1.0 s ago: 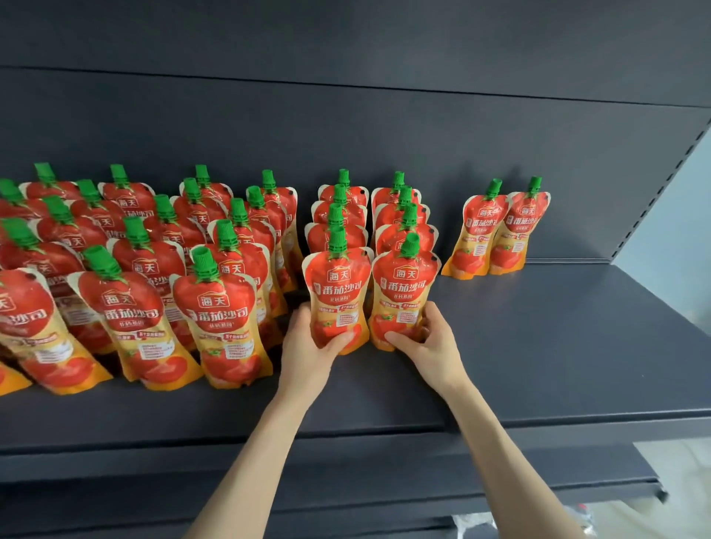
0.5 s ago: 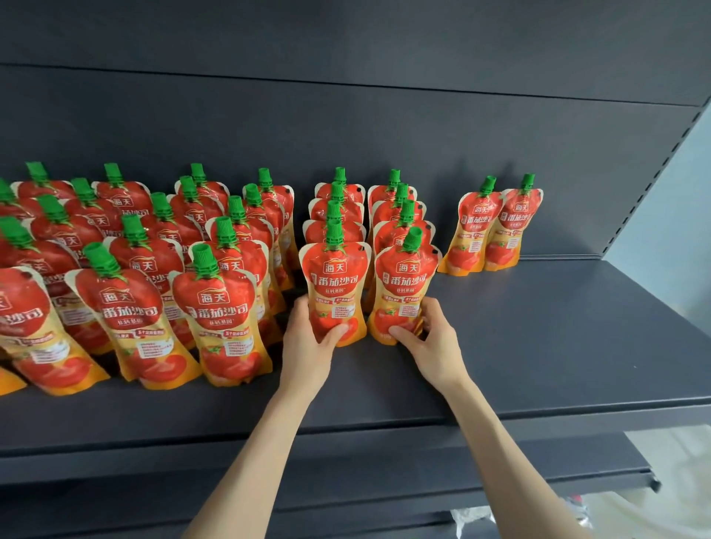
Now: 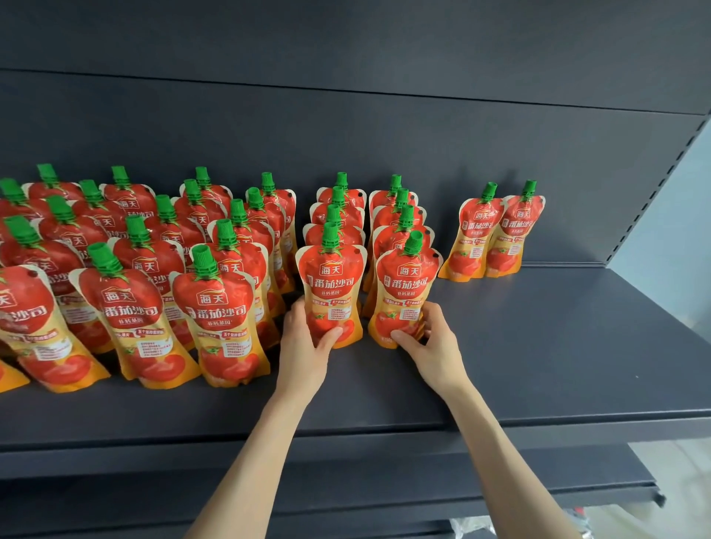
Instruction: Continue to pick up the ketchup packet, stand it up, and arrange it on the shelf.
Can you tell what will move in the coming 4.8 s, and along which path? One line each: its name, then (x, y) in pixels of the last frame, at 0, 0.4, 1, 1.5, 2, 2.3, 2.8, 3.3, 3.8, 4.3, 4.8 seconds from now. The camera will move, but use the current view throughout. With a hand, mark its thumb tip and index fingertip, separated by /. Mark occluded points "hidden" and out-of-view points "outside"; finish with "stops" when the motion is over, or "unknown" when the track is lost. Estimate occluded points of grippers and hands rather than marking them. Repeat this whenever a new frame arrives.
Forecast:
red ketchup pouch with green cap: (331, 291) (330, 290) (329, 289) (326, 263) stops
red ketchup pouch with green cap: (403, 293) (405, 293) (403, 293) (405, 274) stops
red ketchup pouch with green cap: (474, 236) (474, 236) (474, 236) (474, 236) (474, 236) (474, 236) (471, 232) (502, 243) (493, 340) (342, 403) (318, 349)
red ketchup pouch with green cap: (514, 233) (514, 233) (514, 233) (514, 233) (514, 233) (514, 233) (508, 231) (537, 240) (551, 336) (427, 394) (404, 345)
left hand: (341, 322)/(309, 292) (338, 322)/(311, 291) (336, 323)/(308, 291) (337, 342)/(303, 306) (483, 314)/(487, 307) (495, 267)/(475, 251) (487, 238)/(465, 237) (513, 244)/(493, 240) (502, 344)/(488, 330) (350, 415)/(347, 397) (323, 355)/(319, 336)
right hand: (393, 328)/(409, 305) (395, 330)/(408, 305) (394, 329)/(408, 303) (412, 338)/(431, 313) (528, 307)/(522, 308) (542, 265)/(533, 261) (518, 237)/(520, 230) (535, 246)/(529, 241) (553, 334)/(532, 326) (427, 398)/(417, 375) (400, 350)/(397, 338)

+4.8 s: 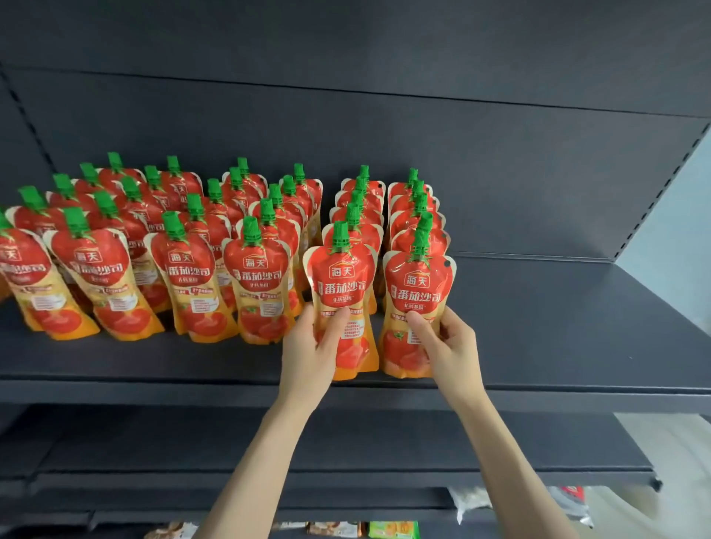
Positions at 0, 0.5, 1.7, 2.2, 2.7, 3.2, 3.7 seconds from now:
red ketchup pouch with green cap: (342, 306) (353, 295) stops
red ketchup pouch with green cap: (414, 309) (417, 299) stops
left hand: (347, 310)/(343, 297) (365, 329)/(348, 296) stops
right hand: (412, 312)/(409, 303) (398, 332)/(410, 303) (406, 333)/(424, 311) stops

